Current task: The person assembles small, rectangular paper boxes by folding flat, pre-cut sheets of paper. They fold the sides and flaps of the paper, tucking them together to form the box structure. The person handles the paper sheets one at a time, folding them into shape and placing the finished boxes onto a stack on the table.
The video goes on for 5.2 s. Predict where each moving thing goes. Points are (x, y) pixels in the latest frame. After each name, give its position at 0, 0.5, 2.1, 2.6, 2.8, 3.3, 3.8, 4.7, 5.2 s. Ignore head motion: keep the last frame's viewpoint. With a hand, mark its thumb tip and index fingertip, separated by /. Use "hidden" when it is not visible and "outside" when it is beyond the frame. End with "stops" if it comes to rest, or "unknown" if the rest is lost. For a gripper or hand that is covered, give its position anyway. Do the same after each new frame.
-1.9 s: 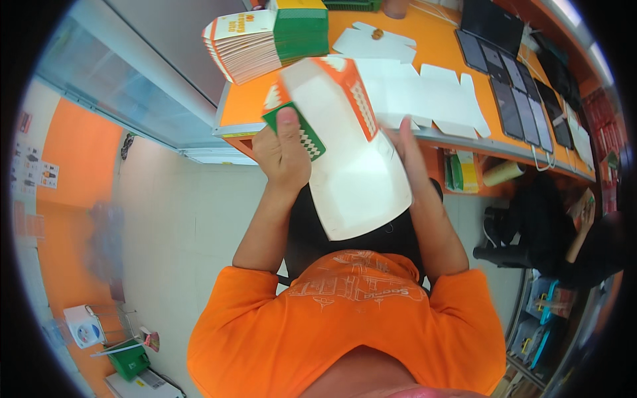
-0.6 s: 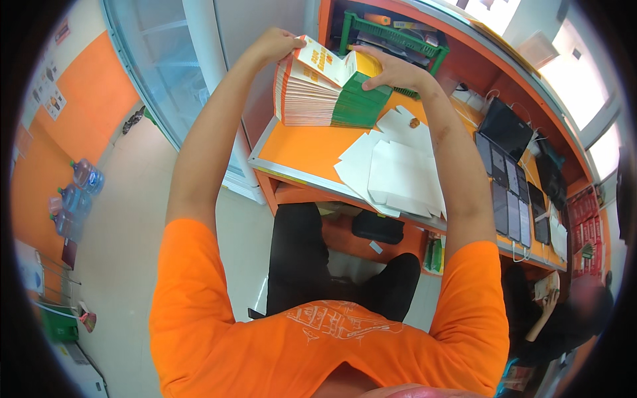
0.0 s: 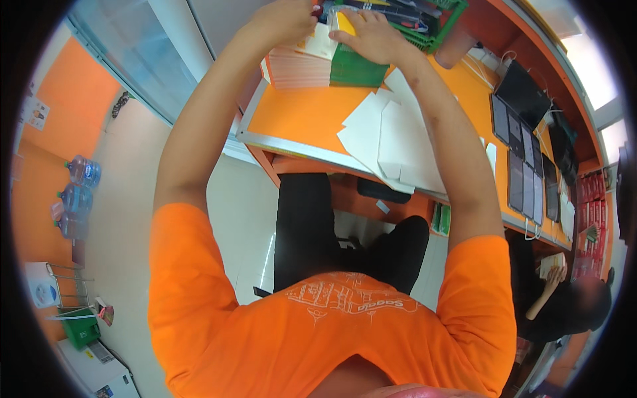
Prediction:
printed paper clamshell box: (330, 38) (330, 45) hidden (345, 31) stops
printed paper clamshell box: (410, 144) (410, 144) (410, 144) (417, 139) (413, 139) (442, 137) (437, 157) (434, 182) (461, 131)
left hand: (309, 19)/(305, 14) (319, 37)/(314, 29) (328, 32)/(320, 26) (322, 9)/(318, 1) (404, 139)/(397, 114) (443, 123)/(433, 108) (440, 153)/(433, 133) (444, 196)/(450, 180) (460, 144)/(452, 120)
right hand: (332, 37)/(345, 10) (328, 20)/(341, 12) (422, 66)/(409, 58) (426, 167)/(422, 157) (434, 148)/(429, 144) (481, 139)/(484, 124) (470, 172)/(474, 165) (459, 197)/(467, 190) (432, 202)/(473, 196)

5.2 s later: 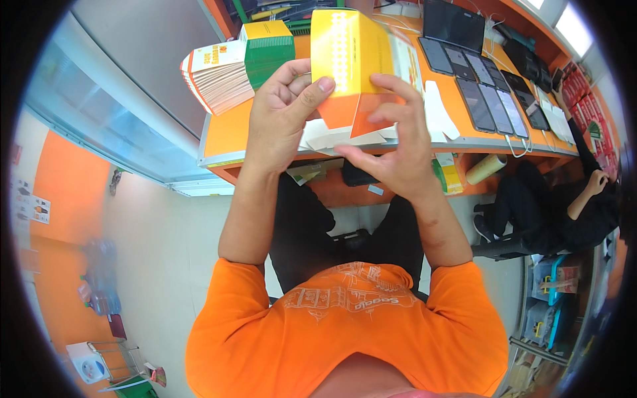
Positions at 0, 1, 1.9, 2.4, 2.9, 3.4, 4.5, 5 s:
printed paper clamshell box: (360, 75) (332, 74) (306, 40) (353, 50) (356, 67) (335, 90) (297, 101) (279, 119)
left hand: (328, 80)/(325, 67) (339, 87)/(332, 71) (277, 63)/(281, 51) (361, 108)/(371, 76) (351, 83)/(352, 79) (353, 85)/(351, 78) (322, 84)/(304, 70) (303, 109)/(290, 86)
right hand: (346, 145)/(373, 117) (355, 88)/(352, 67) (328, 106)/(345, 73) (370, 79)/(373, 72) (393, 77)/(388, 71) (370, 95)/(365, 82) (333, 116)/(351, 88) (353, 102)/(353, 94)

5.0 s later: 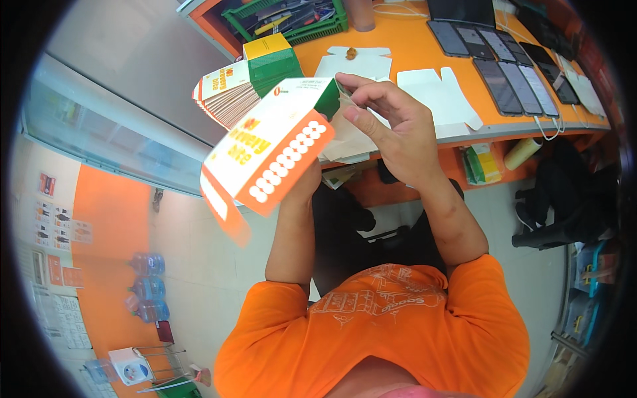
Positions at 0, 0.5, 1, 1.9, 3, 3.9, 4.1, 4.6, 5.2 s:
printed paper clamshell box: (284, 139) (282, 153) (288, 165) (338, 82) (317, 109) (300, 109) (322, 112) (397, 121) (334, 114)
left hand: (309, 123)/(293, 102) (298, 136)/(295, 117) (285, 125)/(289, 115) (359, 140)/(358, 126) (311, 89)/(312, 81) (327, 92)/(320, 72) (344, 112)/(341, 79) (388, 160)/(390, 148) (317, 123)/(314, 124)
right hand: (350, 113)/(351, 103) (348, 121)/(343, 110) (345, 126)/(339, 115) (350, 113)/(353, 87) (341, 88)/(331, 71) (335, 104)/(333, 80) (354, 73)/(357, 55) (366, 73)/(357, 63) (360, 115)/(355, 106)

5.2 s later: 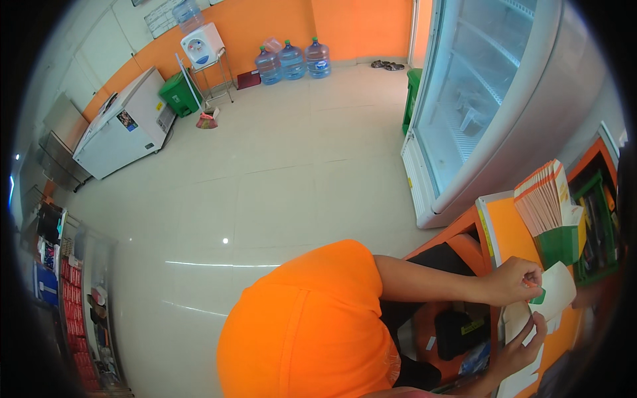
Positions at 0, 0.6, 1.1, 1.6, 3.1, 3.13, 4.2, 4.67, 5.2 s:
printed paper clamshell box: (538, 303) (548, 298) (540, 280) (524, 326) (515, 300) (514, 301) (549, 263) (579, 205) (554, 201)
left hand: (537, 294)/(534, 288) (532, 285)/(533, 286) (525, 284)/(530, 281) (540, 322)/(540, 319) (556, 249)/(542, 266) (555, 249)/(541, 266) (587, 190)/(582, 226) (588, 157)/(579, 161) (550, 166)/(550, 151)
right hand: (533, 322)/(538, 316) (531, 304)/(536, 303) (533, 298)/(537, 293) (541, 325)/(545, 318) (562, 274)/(540, 291) (562, 275)/(539, 292) (507, 309)/(557, 257) (575, 245)/(596, 204) (558, 206)/(573, 195)

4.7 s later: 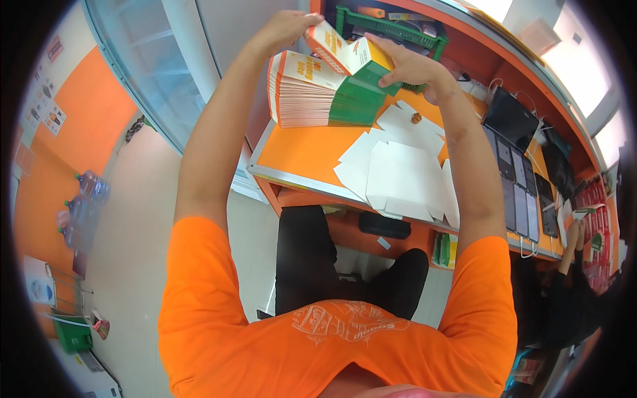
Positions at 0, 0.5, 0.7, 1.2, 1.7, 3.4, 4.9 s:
printed paper clamshell box: (350, 58) (323, 81) (323, 79) (323, 87) (329, 90) (381, 89) (381, 89)
printed paper clamshell box: (405, 179) (405, 179) (405, 179) (405, 179) (405, 179) (401, 180) (423, 169)
left hand: (318, 17)/(314, 28) (290, 65)/(280, 54) (325, 68)/(323, 60) (319, 76)/(316, 74) (329, 76)/(327, 70) (369, 115)/(371, 110) (421, 138)/(416, 134)
right hand: (383, 85)/(368, 36) (332, 81)/(339, 55) (331, 79)/(338, 54) (330, 63)/(336, 59) (322, 67)/(332, 65) (417, 217)/(415, 196) (455, 169)/(459, 162)

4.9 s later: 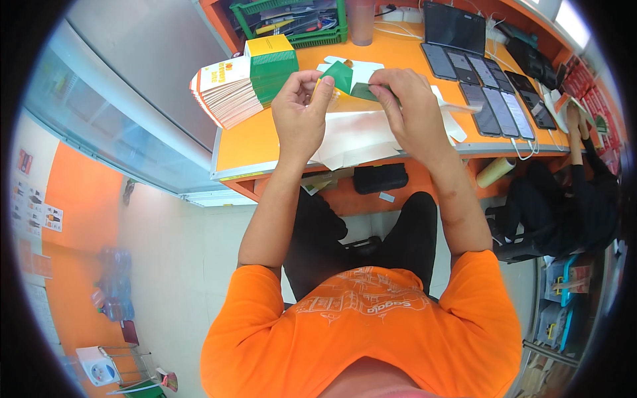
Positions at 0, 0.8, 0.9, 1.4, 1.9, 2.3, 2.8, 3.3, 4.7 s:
printed paper clamshell box: (363, 107) (377, 123) (377, 123) (376, 124) (378, 128) (373, 68) (324, 85) (315, 88) (342, 63)
left hand: (329, 79)/(326, 78) (366, 111)/(366, 100) (369, 111)/(369, 99) (367, 111)/(368, 99) (370, 128)/(370, 108) (333, 90)/(329, 75) (322, 85)/(311, 74) (323, 93)/(314, 77) (369, 116)/(371, 91)
right hand: (376, 90)/(375, 82) (389, 115)/(394, 109) (387, 117)/(392, 109) (388, 117)/(391, 107) (388, 114)/(391, 99) (378, 113)/(400, 101) (348, 84)/(347, 68) (343, 87)/(341, 71) (387, 69)/(377, 73)

